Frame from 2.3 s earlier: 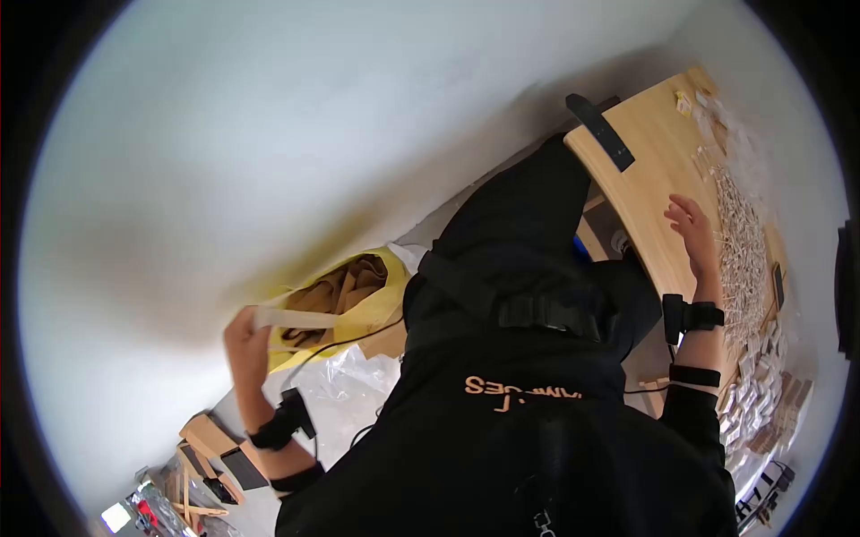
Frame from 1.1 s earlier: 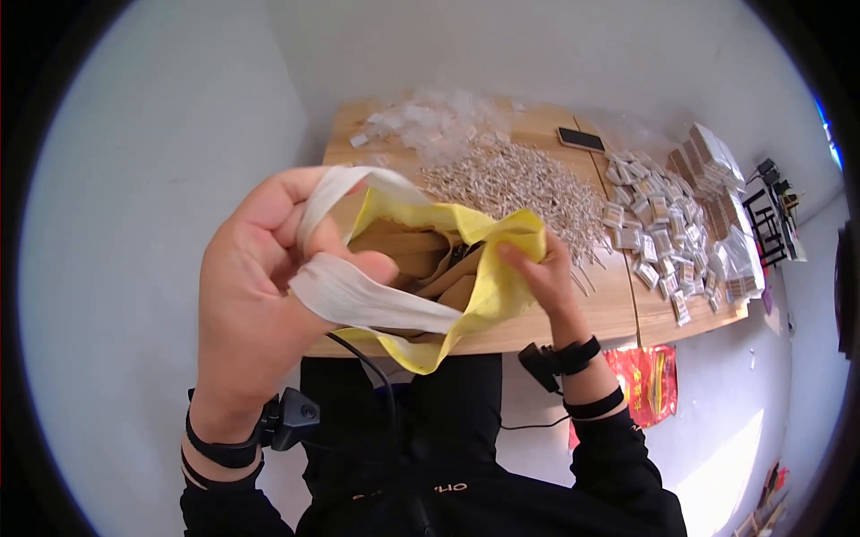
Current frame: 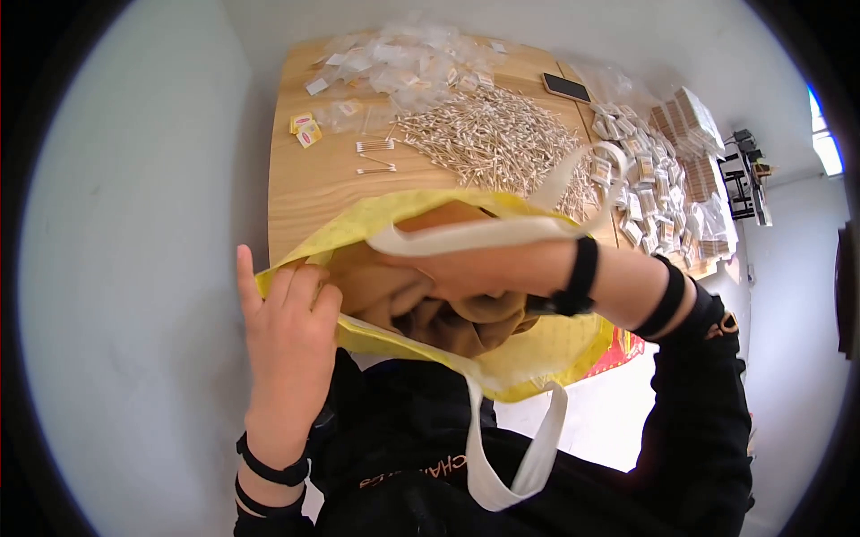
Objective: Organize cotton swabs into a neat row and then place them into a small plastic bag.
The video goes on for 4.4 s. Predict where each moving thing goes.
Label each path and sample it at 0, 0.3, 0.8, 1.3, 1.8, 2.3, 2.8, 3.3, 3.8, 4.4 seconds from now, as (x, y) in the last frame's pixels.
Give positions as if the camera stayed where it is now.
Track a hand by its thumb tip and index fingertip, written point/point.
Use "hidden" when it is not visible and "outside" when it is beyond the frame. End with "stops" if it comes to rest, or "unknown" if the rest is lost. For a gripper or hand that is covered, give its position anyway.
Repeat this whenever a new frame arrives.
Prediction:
yellow tote bag: (437, 295) (438, 298) (447, 291) (461, 280) (442, 264) (456, 281) (458, 297) stops
brown garment: (430, 309) (430, 290) (437, 319) (456, 303) (438, 285) stops
translucent plastic bag: hidden hidden hidden hidden hidden (460, 100) (444, 180) (451, 289) (415, 284) (439, 249)
white toilet paper roll: hidden hidden hidden hidden hidden (470, 108) (461, 182) (452, 265) (453, 308) (454, 265)
left hand: (327, 316)/(331, 292) (336, 317)/(326, 337) (342, 328)/(328, 357) (376, 313)/(355, 341) (333, 298)/(319, 320) (320, 283)/(323, 264) (409, 248)/(406, 210) (396, 374)/(434, 367) (402, 346)/(423, 356) (411, 330)/(423, 281)
right hand: (427, 289)/(403, 266) (484, 329)/(472, 292) (416, 291)/(415, 280) (420, 211)/(420, 201) (435, 220)/(425, 208) (543, 110)/(501, 55) (515, 196)/(478, 158) (532, 197)/(506, 165) (504, 344)/(488, 331) (491, 211)/(486, 184)

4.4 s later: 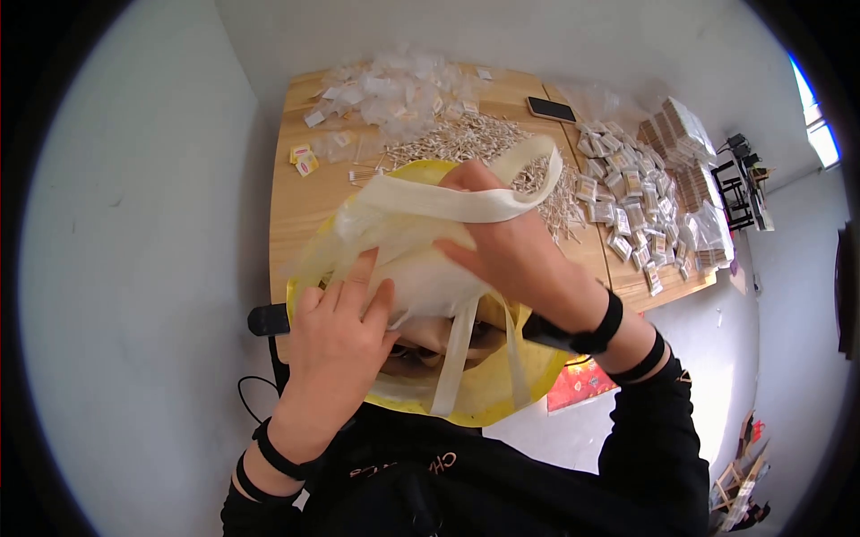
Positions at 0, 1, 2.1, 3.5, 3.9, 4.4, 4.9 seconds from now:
translucent plastic bag: (403, 262) (388, 277) (381, 242) hidden hidden hidden hidden
white toilet paper roll: (417, 275) (411, 278) (419, 161) (240, 212) (256, 234) (244, 224) (283, 276)
left hand: (384, 336)/(391, 290) (381, 305)/(382, 298) (359, 304)/(359, 264) (198, 307)/(295, 217) (184, 309)/(250, 231) (172, 291)/(250, 234) (244, 288)/(319, 245)
right hand: (446, 226)/(439, 202) (431, 308)/(398, 245) (406, 217)/(418, 146) (427, 80)/(390, 71) (537, 61)/(495, 39) (448, 205)/(397, 118) (605, 117)/(466, 48)

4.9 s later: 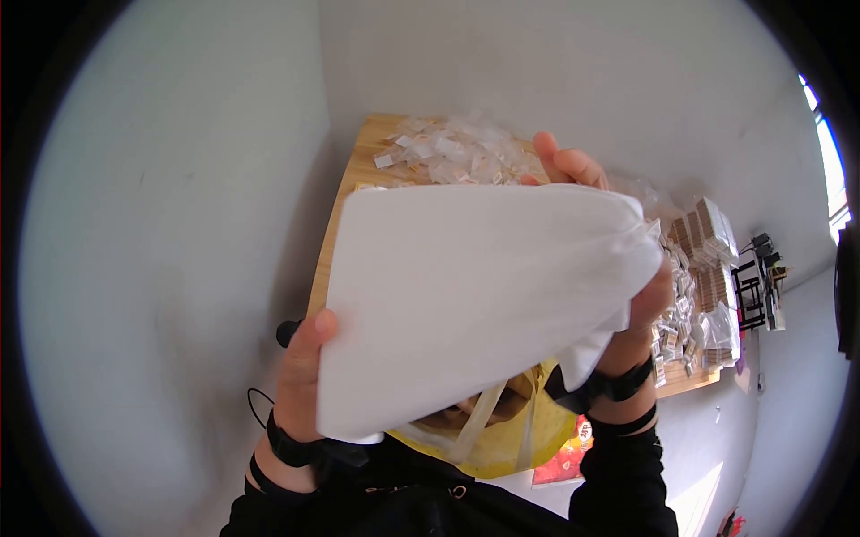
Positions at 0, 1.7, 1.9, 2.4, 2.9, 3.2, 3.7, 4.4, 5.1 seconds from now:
translucent plastic bag: hidden hidden hidden (446, 337) (466, 333) (476, 328) (494, 319) (490, 319) (495, 310)
white toilet paper roll: (356, 309) (455, 341) (449, 311) (436, 317) (438, 325) (440, 325) (453, 325) (457, 316) (466, 318)
crumpled white tissue: hidden (513, 328) (532, 312) (512, 357) (506, 347) (532, 326) (564, 322) (569, 340) (562, 332)
left hand: (324, 310)/(389, 290) (425, 356)/(450, 307) (422, 344)/(429, 294) (412, 344)/(422, 299) (412, 345)/(416, 309) (426, 359)/(426, 314) (407, 341)/(424, 333) (401, 354)/(405, 323) (405, 294)/(419, 267)
right hand: (643, 252)/(563, 178) (517, 344)/(520, 315) (522, 328)/(523, 295) (473, 331)/(476, 302) (506, 326)/(501, 309) (527, 289)/(522, 281) (552, 304)/(553, 297) (556, 313)/(554, 302) (551, 310)/(555, 295)

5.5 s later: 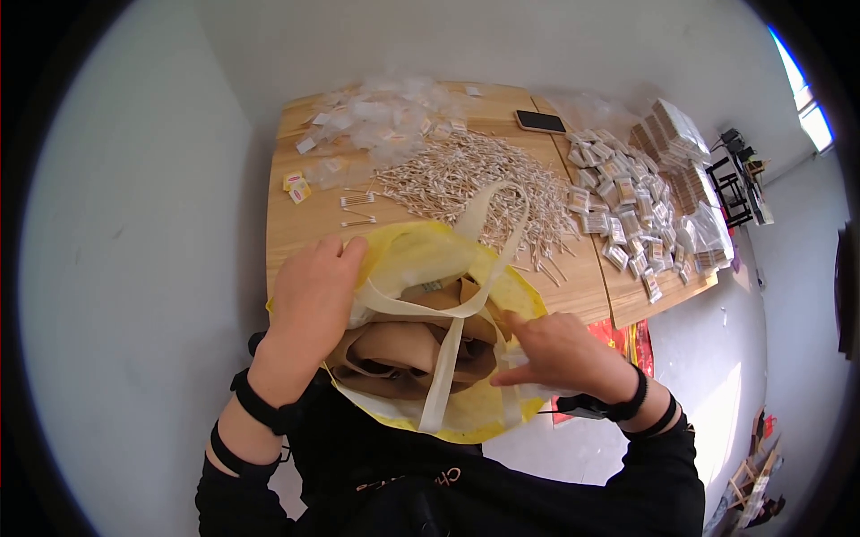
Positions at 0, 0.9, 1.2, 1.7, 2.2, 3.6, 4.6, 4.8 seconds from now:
yellow tote bag: (423, 333) (413, 341) (429, 362) (452, 446) (299, 512) (355, 529) hidden hidden
brown garment: (414, 349) (414, 349) (469, 360) (460, 423) (301, 522) (358, 524) hidden hidden
translucent plastic bag: (403, 268) (403, 268) (384, 298) (360, 371) outside hidden hidden hidden
crumpled white tissue: (524, 376) (547, 416) (600, 402) (553, 425) hidden (363, 402) (391, 380) (392, 381)
left hand: (341, 287)/(355, 254) (459, 330)/(461, 302) (456, 324)/(451, 313) (163, 385)/(219, 363) unknown
right hand: (500, 377)/(510, 325) (507, 411)/(473, 384) (576, 393)/(539, 361) (538, 415)/(523, 399) (397, 486)/(376, 480) (343, 352)/(317, 375) (390, 344)/(372, 342) (383, 336)/(366, 338)

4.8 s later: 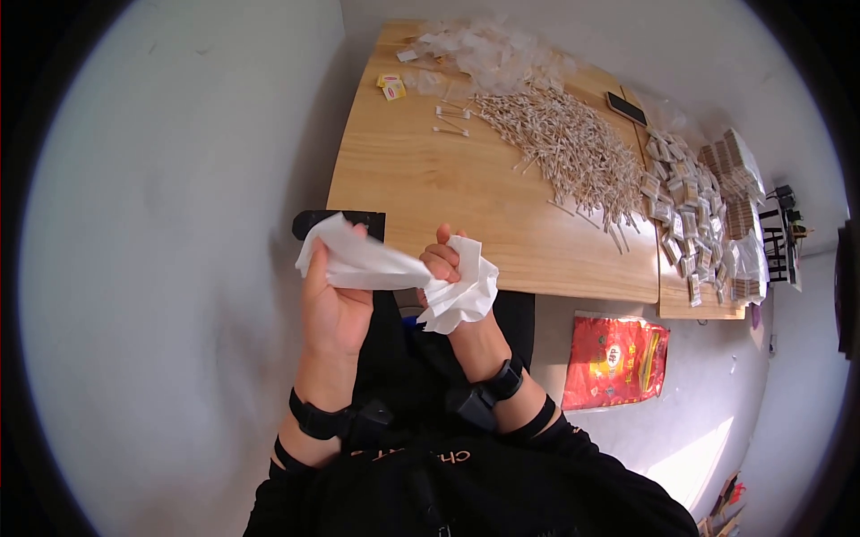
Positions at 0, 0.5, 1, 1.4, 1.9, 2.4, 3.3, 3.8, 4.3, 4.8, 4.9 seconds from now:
crumpled white tissue: (460, 286) (408, 166) (379, 146) stops
white tissue sheet: (360, 259) (308, 252) (358, 189) (385, 177) (350, 168) (362, 206) (400, 314) (380, 328) (348, 293) (364, 182) (370, 194)
left hand: (302, 242)/(323, 223) (272, 236)/(285, 225) (332, 194)/(319, 168) (269, 287)/(270, 311) (319, 180)/(289, 161) (232, 318)/(236, 221) (380, 371)/(395, 332) (374, 415)/(398, 385) (370, 431)/(406, 406) (301, 208)/(320, 195) (313, 216)/(329, 211)
right hand: (462, 235)/(448, 229) (441, 144)/(430, 147) (377, 176)/(371, 169) (409, 157)/(398, 149) (379, 168)/(370, 146) (387, 406)/(405, 222) (225, 454)/(294, 392) (346, 341)/(382, 356) (319, 262)/(339, 212) (393, 176)/(390, 151) (398, 177)/(390, 163)

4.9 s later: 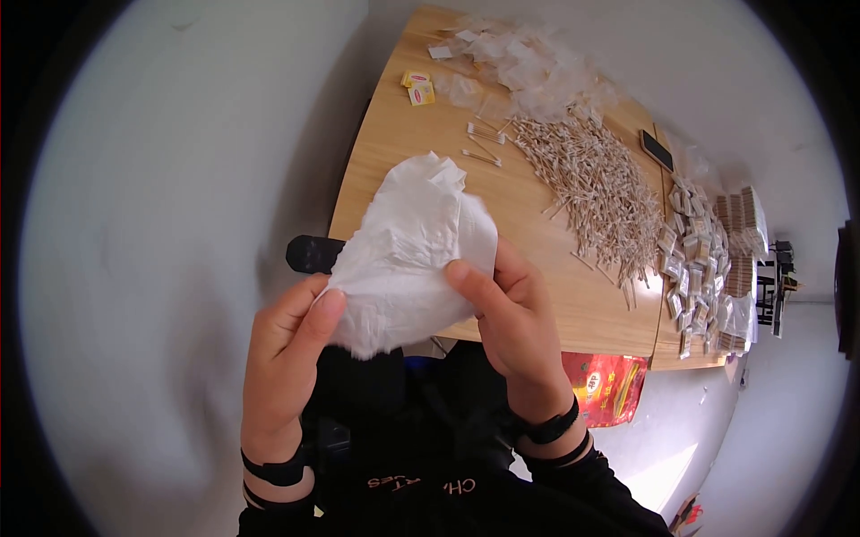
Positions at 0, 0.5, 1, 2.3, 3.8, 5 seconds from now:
crumpled white tissue: (427, 172) (427, 172) (427, 172) (427, 172) (427, 172) (464, 228)
white tissue sheet: (410, 275) (418, 329) (436, 361) hidden hidden hidden
left hand: (333, 299)/(350, 280) (339, 318)/(355, 312) (368, 372)/(336, 344) outside (449, 236)/(432, 176) (416, 199)/(449, 206)
right hand: (454, 265)/(438, 230) (490, 271)/(452, 243) (534, 328)/(518, 288) outside (747, 500)/(773, 500) (538, 244)/(530, 206)

